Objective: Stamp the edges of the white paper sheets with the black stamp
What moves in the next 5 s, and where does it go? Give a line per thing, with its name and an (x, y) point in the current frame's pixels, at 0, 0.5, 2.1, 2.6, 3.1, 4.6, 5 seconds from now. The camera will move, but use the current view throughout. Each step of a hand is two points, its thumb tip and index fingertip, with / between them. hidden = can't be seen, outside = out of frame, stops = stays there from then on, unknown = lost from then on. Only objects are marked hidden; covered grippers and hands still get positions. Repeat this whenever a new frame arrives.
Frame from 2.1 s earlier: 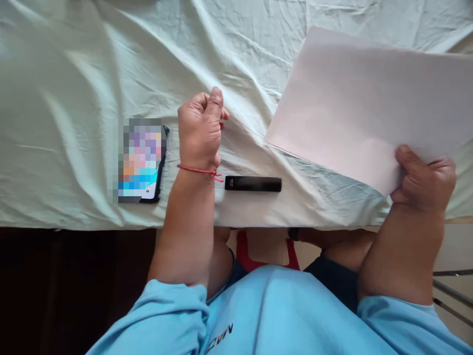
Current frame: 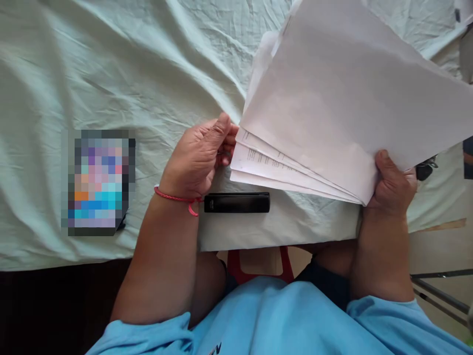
stack of white paper sheets: (344, 104) (344, 102) (331, 107) (336, 100) (371, 120) (352, 145) (363, 146)
black stapler-like stamp: (237, 202) (237, 202) (237, 202) (237, 202) (237, 202) (233, 177) (234, 178)
right hand: (376, 152)/(386, 150) (375, 154)/(386, 148) (418, 163)/(425, 154) (367, 165)/(386, 151) (362, 160)/(385, 148) (369, 170)/(386, 161) (378, 172)/(390, 161)

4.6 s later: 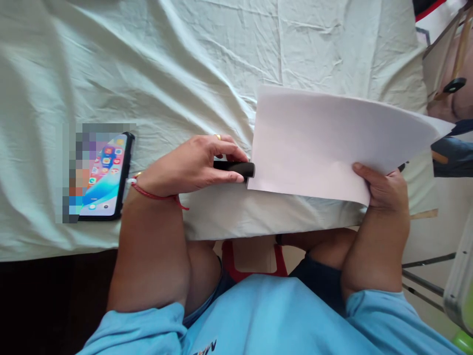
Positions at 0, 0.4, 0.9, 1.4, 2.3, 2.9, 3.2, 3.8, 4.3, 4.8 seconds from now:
stack of white paper sheets: (336, 144) (346, 145) (341, 145) (333, 149) (329, 131) (331, 120) (331, 113) (338, 98) (351, 67) (332, 100)
black stapler-like stamp: (226, 169) (227, 170) (230, 170) (232, 175) (231, 185) stops
left hand: (245, 178)/(248, 168) (247, 174)/(245, 169) (250, 173)/(246, 171) (253, 179)/(246, 178) (262, 137)/(241, 153) (259, 141)/(233, 148) unknown
right hand: (351, 166)/(367, 158) (359, 168)/(370, 159) (355, 167)/(367, 159) (358, 160)/(366, 156) (361, 150)/(366, 147) (364, 147)/(368, 148) (365, 146)/(370, 147) (373, 147)/(375, 144) (385, 153)/(391, 144) (357, 156)/(377, 143)

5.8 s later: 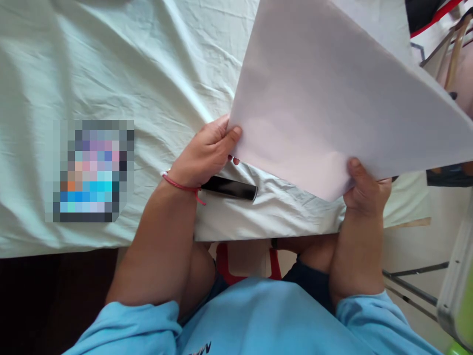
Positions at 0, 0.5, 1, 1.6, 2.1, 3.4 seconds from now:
stack of white paper sheets: (336, 104) (350, 94) (332, 110) (337, 108) (344, 162) (334, 143)
left hand: (256, 123)/(251, 136) (259, 132)/(246, 139) (255, 127)/(250, 135) (259, 142)/(247, 149) (256, 160)/(252, 155) (256, 195)/(235, 188)
right hand: (348, 161)/(365, 151) (358, 165)/(376, 157) unknown

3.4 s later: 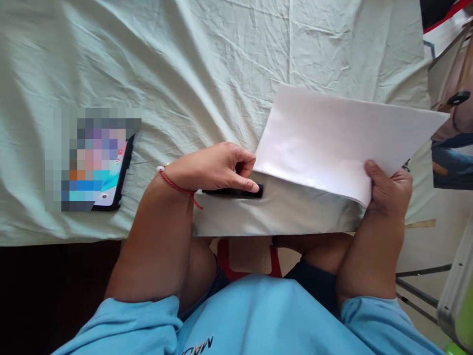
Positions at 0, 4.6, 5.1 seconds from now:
stack of white paper sheets: (340, 141) (336, 107) (326, 154)
left hand: (261, 191)/(239, 183) (269, 116)/(255, 123) (266, 139)/(259, 136)
right hand: (363, 161)/(372, 158) (352, 163)/(362, 150) unknown

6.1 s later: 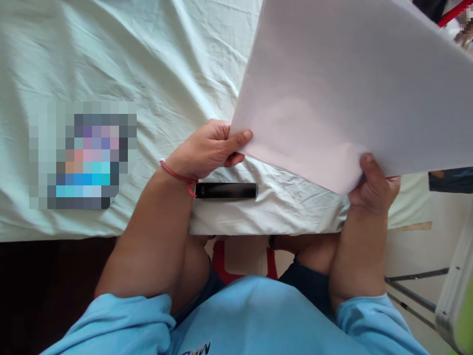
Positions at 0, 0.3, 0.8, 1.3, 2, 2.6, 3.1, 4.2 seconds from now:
stack of white paper sheets: (347, 94) (345, 94) (346, 100) (346, 103) (349, 161) (330, 163) (325, 162) (318, 138)
left hand: (269, 129)/(237, 156) (274, 138)/(235, 152) (273, 142)/(237, 155) (268, 134)/(247, 150) (258, 175)/(255, 169) (254, 191)/(237, 180) (259, 193)/(240, 179) (261, 131)/(239, 149)
right hand: (360, 157)/(375, 151) (361, 156)/(373, 148) (360, 156)/(372, 149) (360, 156)/(368, 153) (364, 176)/(373, 171) (351, 176)/(359, 173) (351, 168)/(356, 169) (359, 152)/(360, 153)

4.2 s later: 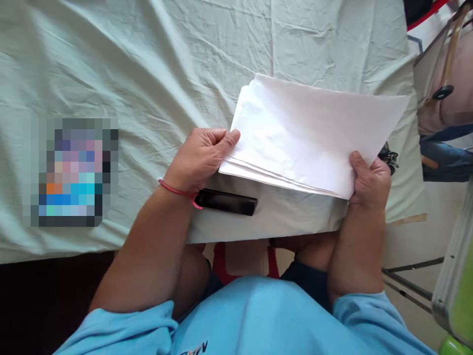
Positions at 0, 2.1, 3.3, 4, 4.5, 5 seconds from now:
stack of white paper sheets: (310, 138) (327, 111) (330, 78) (317, 85) (308, 129) (323, 121)
right hand: (352, 150)/(353, 150) (364, 146)/(361, 147) (383, 159)/(381, 152) (370, 159)/(379, 153) unknown

